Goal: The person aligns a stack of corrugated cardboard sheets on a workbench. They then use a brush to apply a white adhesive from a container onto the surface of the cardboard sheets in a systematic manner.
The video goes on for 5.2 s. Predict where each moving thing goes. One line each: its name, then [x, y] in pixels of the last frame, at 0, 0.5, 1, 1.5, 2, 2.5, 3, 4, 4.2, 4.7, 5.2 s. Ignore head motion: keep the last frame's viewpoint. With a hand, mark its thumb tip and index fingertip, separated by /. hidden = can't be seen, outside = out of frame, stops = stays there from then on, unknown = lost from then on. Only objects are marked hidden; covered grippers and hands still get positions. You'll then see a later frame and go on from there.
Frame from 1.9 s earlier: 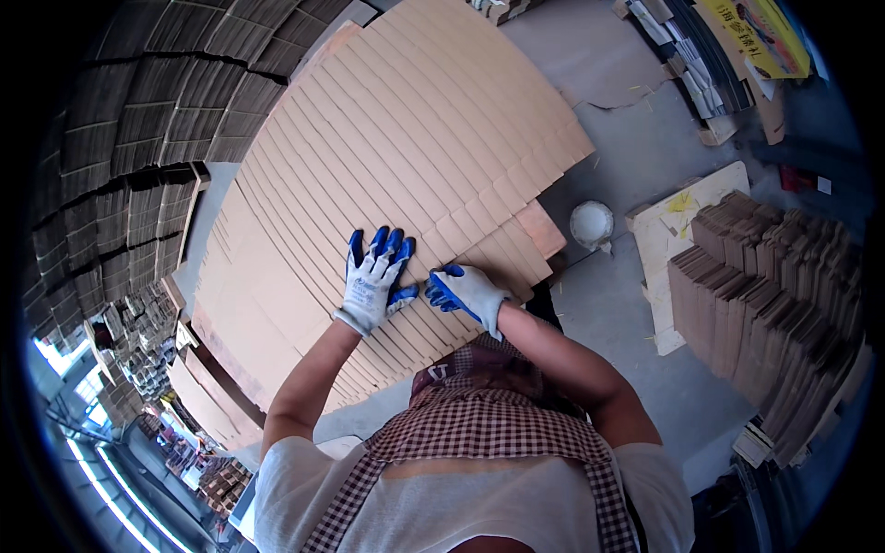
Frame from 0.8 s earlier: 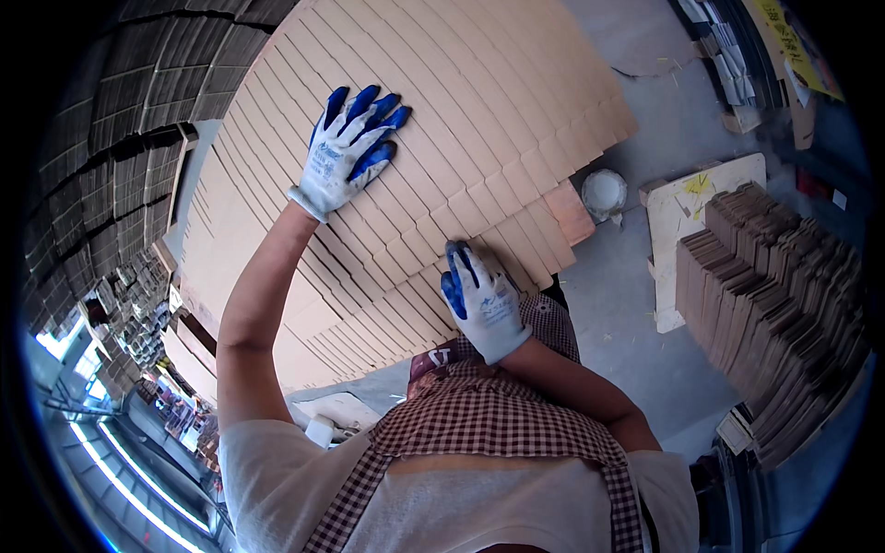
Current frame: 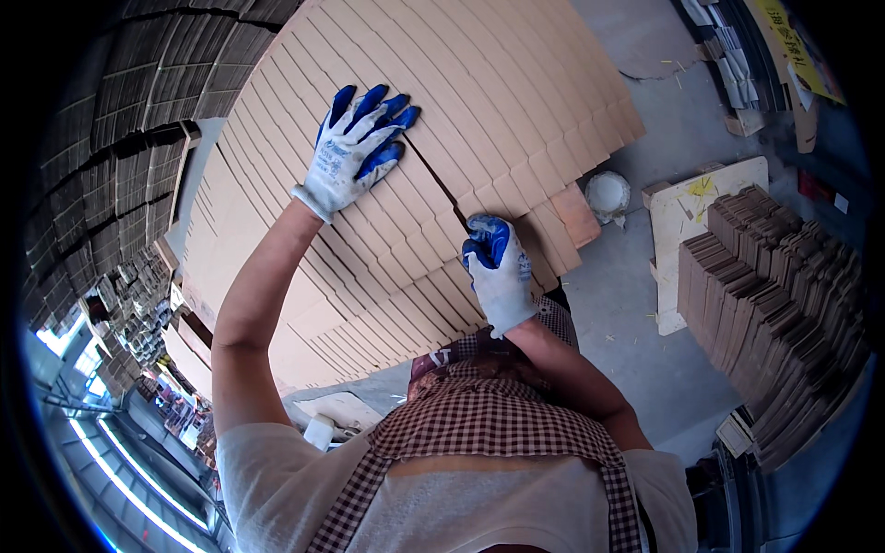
round glue bowl with white crusted rim: [607, 194] [607, 194] [607, 194] [607, 194] [607, 194] [607, 194] [607, 194] [607, 194] [608, 196] [656, 259] [646, 355]
glue brush with red-tipped handle: [619, 220] [619, 220] [619, 220] [619, 220] [619, 220] [619, 220] [619, 220] [619, 220] [623, 222] [687, 288] [785, 386]
right hand: [466, 249]/[482, 226] [472, 244]/[485, 221] [448, 279]/[461, 246] [475, 244]/[491, 218] [450, 257]/[466, 235] [447, 257]/[464, 236] [523, 279]/[542, 254] [613, 223]/[604, 221] [618, 222]/[610, 219] [676, 279]/[668, 278] [789, 330]/[791, 300]

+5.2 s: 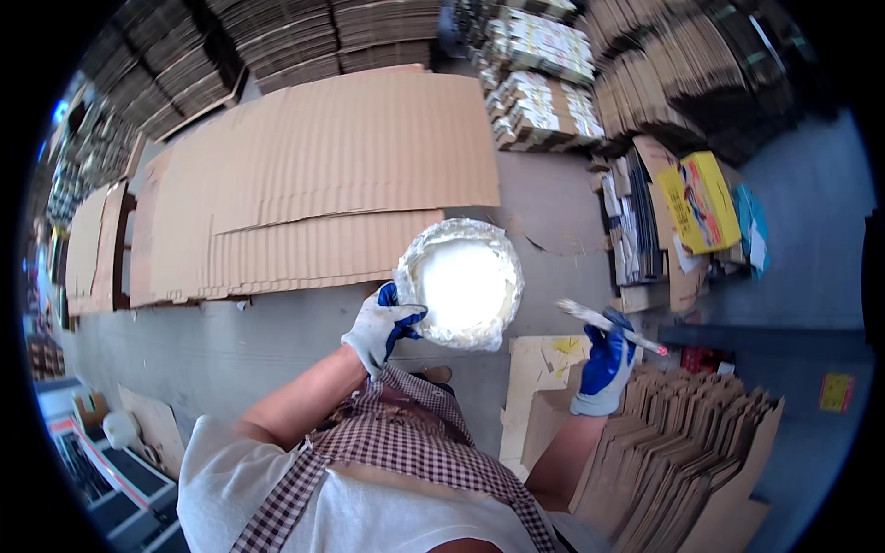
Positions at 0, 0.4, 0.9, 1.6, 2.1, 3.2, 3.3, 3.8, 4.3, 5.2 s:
round glue bowl with white crusted rim: [460, 283] [336, 214] [295, 185] [294, 161] [268, 134] [230, 151] stops
glue brush with red-tipped handle: [606, 324] [308, 199] [262, 164] [332, 125] [327, 113] [330, 122] [330, 119] [498, 124] [516, 115] [379, 103]
left hand: [418, 309]/[419, 293] [328, 259]/[328, 252] [293, 231]/[293, 229] [291, 200]/[290, 198] [257, 171]/[254, 172] [273, 180]/[267, 171] [291, 169]/[285, 156] [301, 180]/[290, 162] [297, 184]/[285, 161] [298, 174]/[289, 158]
right hand: [614, 328]/[614, 311] [357, 237]/[365, 204] [315, 204]/[319, 181] [382, 127]/[371, 136] [370, 123]/[356, 129] [369, 129]/[364, 128] [364, 125]/[365, 123] [518, 136]/[523, 133] [529, 133]/[541, 131] [425, 115]/[423, 113]

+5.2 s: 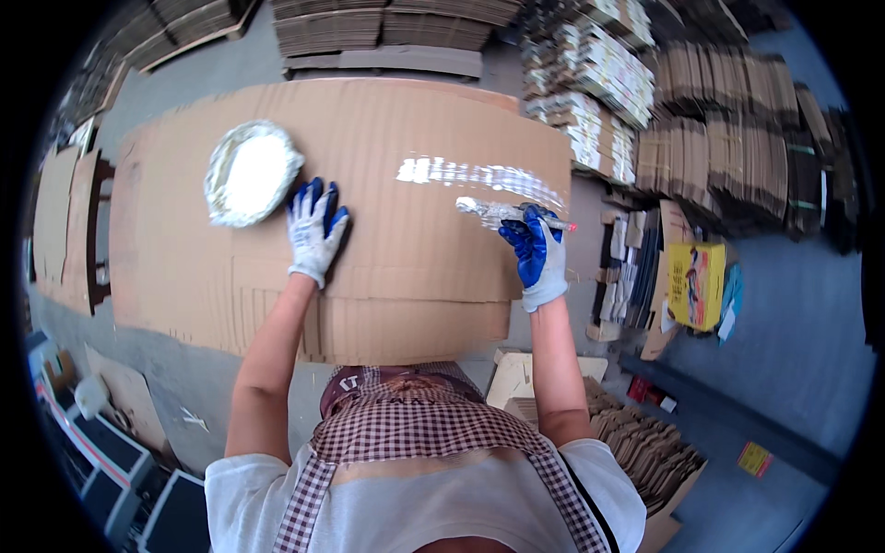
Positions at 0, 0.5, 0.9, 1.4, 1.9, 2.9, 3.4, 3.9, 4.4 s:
glue brush with red-tipped handle: [506, 214] [368, 154] [365, 155] [349, 217] [468, 245] [565, 242] [578, 261] [541, 276] [585, 276]
left hand: [343, 214]/[331, 186] [328, 225]/[319, 200] [323, 223]/[318, 200] [309, 220]/[312, 202] [307, 221]/[308, 200] [290, 222]/[292, 204] [292, 224]/[293, 204] [444, 324]/[457, 301] [442, 324]/[456, 302]
right hand: [531, 215]/[527, 205] [378, 146]/[381, 149] [362, 144]/[382, 152] [334, 218]/[350, 206] [457, 243]/[476, 243] [552, 231]/[570, 234] [585, 266]/[589, 262] [528, 279]/[545, 278] [571, 274]/[585, 275]

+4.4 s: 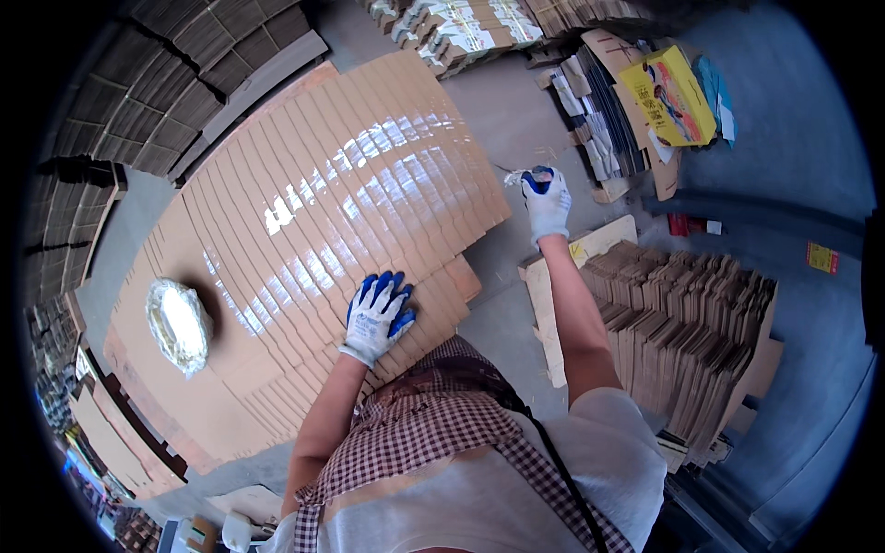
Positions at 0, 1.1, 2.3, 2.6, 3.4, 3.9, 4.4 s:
glue brush with red-tipped handle: [528, 176] [410, 127] [279, 220] [284, 212] [201, 254] [229, 298] [257, 344]
left hand: [410, 318]/[408, 290] [414, 315]/[411, 290] [264, 342]/[240, 323] [245, 337]/[233, 319] [252, 328]/[236, 316] [252, 329]/[237, 315] [246, 331]/[239, 312]
right hand: [512, 183]/[528, 174] [422, 127]/[439, 109] [281, 232]/[284, 199] [274, 230]/[282, 199] [200, 260]/[199, 240] [230, 311]/[226, 285] [261, 355]/[247, 333]

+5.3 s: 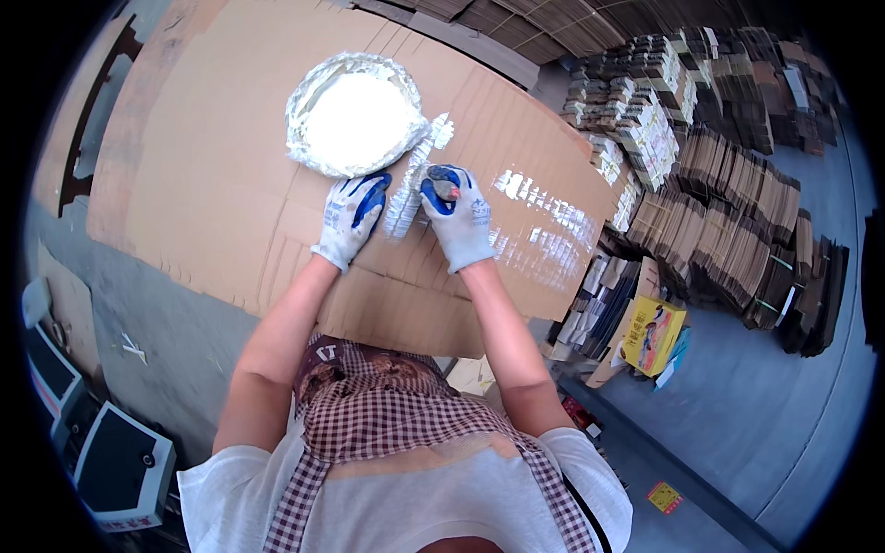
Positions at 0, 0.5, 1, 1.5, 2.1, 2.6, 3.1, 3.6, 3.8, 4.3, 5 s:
glue brush with red-tipped handle: [441, 189] [471, 141] [481, 139] [508, 188] [438, 240] [482, 261] [498, 271] [530, 288] [568, 304] [512, 253] [557, 232]
left hand: [378, 206]/[380, 181] [378, 208]/[380, 182] [378, 208]/[382, 183] [374, 207]/[379, 181] [376, 204]/[380, 180] [372, 202]/[376, 178] [365, 197]/[371, 176] [354, 190]/[363, 174] [354, 189]/[364, 174] [359, 195]/[364, 173] [367, 203]/[372, 180]
right hand: [429, 193]/[446, 172] [455, 145]/[472, 131] [474, 141]/[492, 130] [494, 187]/[512, 179] [431, 246]/[450, 223] [473, 268]/[494, 255] [496, 282]/[512, 278] [532, 294]/[546, 293] [563, 302]/[575, 306] [512, 260]/[533, 253] [543, 230]/[559, 230]

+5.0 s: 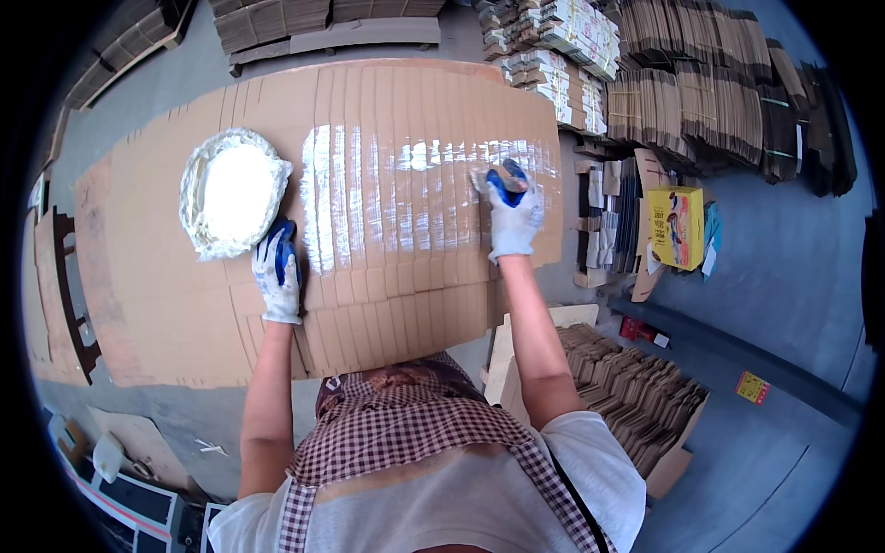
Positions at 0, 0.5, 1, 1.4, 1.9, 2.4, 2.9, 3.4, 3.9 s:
glue brush with red-tipped handle: [498, 180] [484, 166] [479, 152] [384, 139] [400, 142] [477, 136] [532, 149] [519, 177] [524, 154]
right hand: [480, 185]/[499, 176] [461, 178]/[474, 154] [467, 161]/[477, 142] [381, 154]/[403, 135] [398, 153]/[422, 135] [482, 143]/[502, 138] [518, 149]/[537, 145] [509, 185]/[513, 167] [519, 161]/[536, 155]

